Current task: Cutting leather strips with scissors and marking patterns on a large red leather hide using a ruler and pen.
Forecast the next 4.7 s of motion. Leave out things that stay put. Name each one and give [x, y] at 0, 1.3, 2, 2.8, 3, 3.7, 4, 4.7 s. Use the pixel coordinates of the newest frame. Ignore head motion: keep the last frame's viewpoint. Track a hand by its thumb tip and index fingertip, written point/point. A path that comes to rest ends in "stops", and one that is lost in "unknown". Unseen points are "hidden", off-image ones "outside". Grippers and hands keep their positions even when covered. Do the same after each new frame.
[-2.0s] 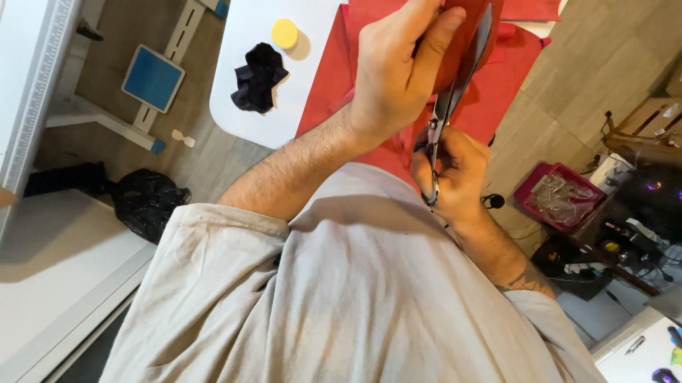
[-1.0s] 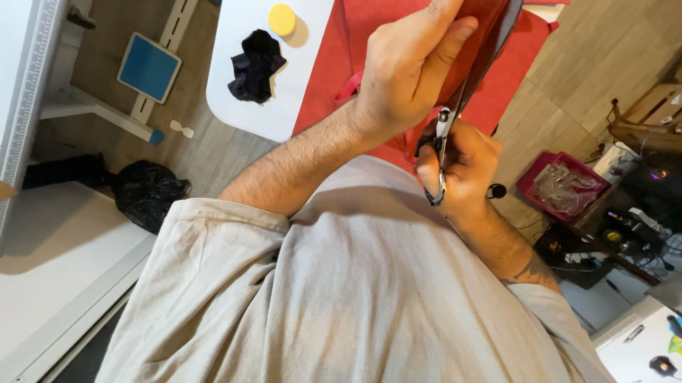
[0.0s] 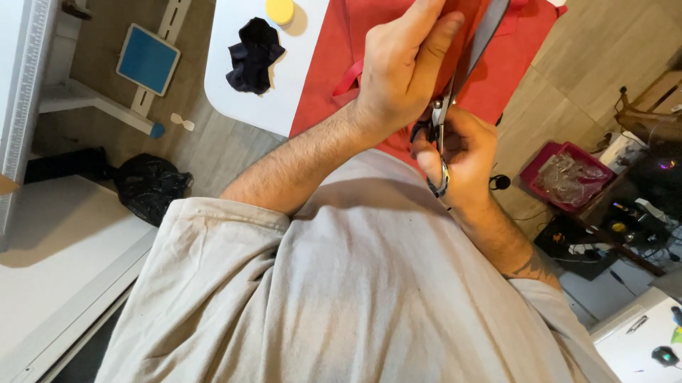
long red leather strip: [458, 48] [465, 47] [455, 58] [473, 41] [467, 35] [466, 49] [466, 45] [466, 42]
left hand: [450, 18]/outside [454, 24]/outside [458, 14]/[440, 44] [459, 37]/outside [454, 35]/outside [449, 34]/outside [452, 37]/outside [453, 22]/outside
right hand: [423, 138]/[421, 122] [424, 138]/[424, 120] [429, 144]/[426, 141] [429, 143]/[425, 132] [426, 145]/[423, 132] [424, 137]/[421, 124] [428, 146]/[427, 137] [420, 139]/[425, 130]

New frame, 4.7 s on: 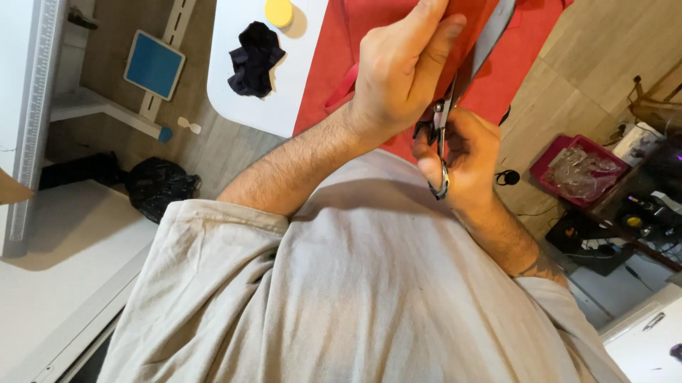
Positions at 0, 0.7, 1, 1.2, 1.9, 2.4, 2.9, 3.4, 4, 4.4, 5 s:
large metal scissors: [442, 111] [440, 118] [442, 109] [437, 114] [439, 113] [439, 112] [445, 109] [443, 111] [451, 109] [449, 113] [457, 108]
long red leather strip: [465, 43] [464, 41] [457, 46] [455, 47] [457, 53] [460, 56] [460, 50] [468, 36] [473, 44] [475, 43] [485, 32]
left hand: [451, 23]/outside [448, 27]/outside [450, 4]/[421, 41] [446, 5]/[427, 38] [448, 27]/[457, 14] [451, 3]/[427, 44] [455, 20]/[444, 41] [459, 9]/[456, 3] [466, 17]/[459, 23] [467, 19]/[456, 28] [479, 19]/[445, 53]
right hand: [420, 142]/[426, 132] [428, 147]/[431, 149] [428, 141]/[430, 140] [421, 144]/[420, 131] [424, 142]/[422, 126] [425, 139]/[426, 138] [428, 136]/[427, 118] [429, 143]/[432, 142] [429, 133]/[427, 118] [433, 139]/[430, 130] [432, 126]/[433, 126]

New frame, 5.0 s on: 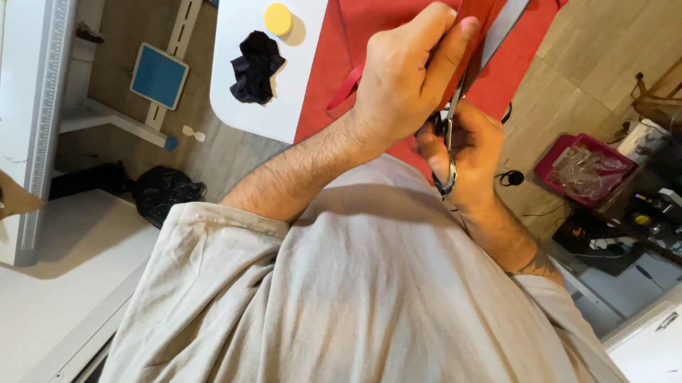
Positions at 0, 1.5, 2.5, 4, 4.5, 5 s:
large metal scissors: [451, 111] [452, 107] [474, 91] [464, 106] [455, 101] [452, 108]
long red leather strip: [472, 37] [476, 19] [472, 46] [457, 62] [447, 55] [441, 59]
left hand: [465, 25]/[435, 58] [465, 27]/[442, 59] [463, 51]/[444, 74] [459, 65]/[435, 82] [456, 75]/[443, 94] [448, 77]/[425, 97]
right hand: [427, 129]/[428, 129] [430, 133]/[431, 127] [433, 120]/[435, 115] [452, 152]/[449, 148] [442, 145]/[438, 141] [437, 147]/[436, 139]

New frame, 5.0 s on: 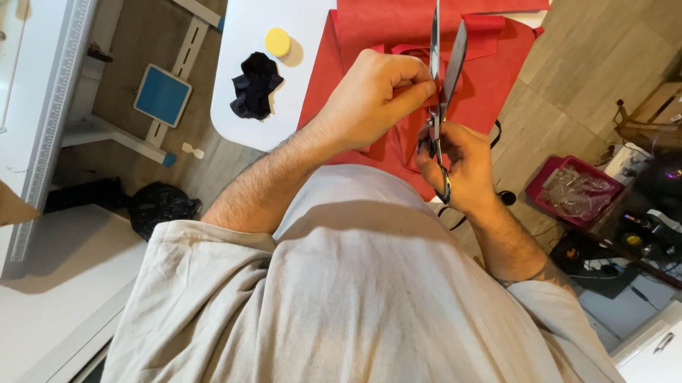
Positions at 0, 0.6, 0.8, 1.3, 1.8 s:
large metal scissors: [437, 117] [486, 85] [490, 88] [452, 115] [413, 76]
long red leather strip: [424, 69] [392, 87] [350, 90] [266, 150] [171, 41]
left hand: [431, 85]/[410, 104] [409, 66]/[399, 82] [343, 61]/[347, 83] [452, 179]/[442, 180] [251, 112]/[293, 138]
right hand: [424, 153]/[423, 145] [457, 105]/[471, 91] [462, 106]/[480, 110] [434, 133]/[463, 119] [397, 105]/[410, 82]

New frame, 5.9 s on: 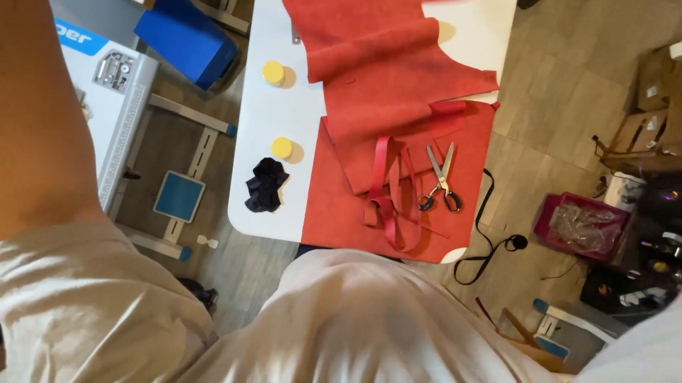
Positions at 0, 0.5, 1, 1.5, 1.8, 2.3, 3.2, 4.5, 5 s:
long red leather strip: hidden [319, 42] hidden hidden hidden hidden hidden outside outside
bunch of red leather offcut strips: [391, 197] [391, 197] [391, 197] [391, 197] [391, 197] [397, 177] [417, 150] outside outside

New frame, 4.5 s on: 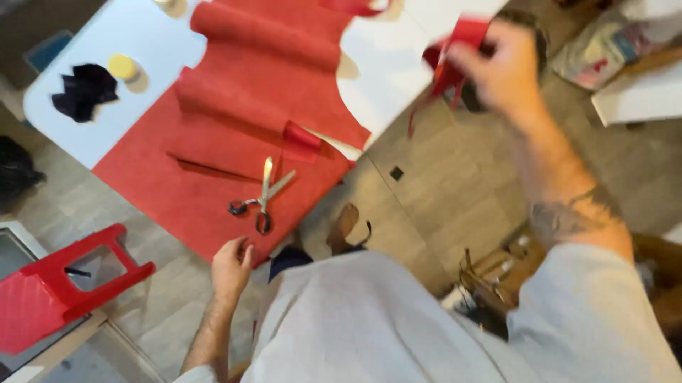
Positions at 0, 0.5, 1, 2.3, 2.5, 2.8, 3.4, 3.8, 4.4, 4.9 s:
large metal scissors: [263, 199] [263, 199] [263, 199] [273, 197] [273, 195] [276, 195] [272, 198] [268, 192] [264, 181] [272, 188]
bunch of red leather offcut strips: [453, 59] outside outside outside stops
large red leather hide: [256, 106] [256, 106] [256, 106] [263, 108] [261, 102] [287, 75] [308, 77] [309, 71] [314, 78] [314, 78]
left hand: [252, 243]/[247, 235] [300, 218]/[298, 214] [344, 218]/[340, 220] [283, 196]/[266, 190] [280, 196]/[270, 191] [280, 196]/[271, 194] [272, 200]/[268, 197] [268, 197]/[269, 194] [269, 177]/[262, 179] [278, 177]/[269, 184]

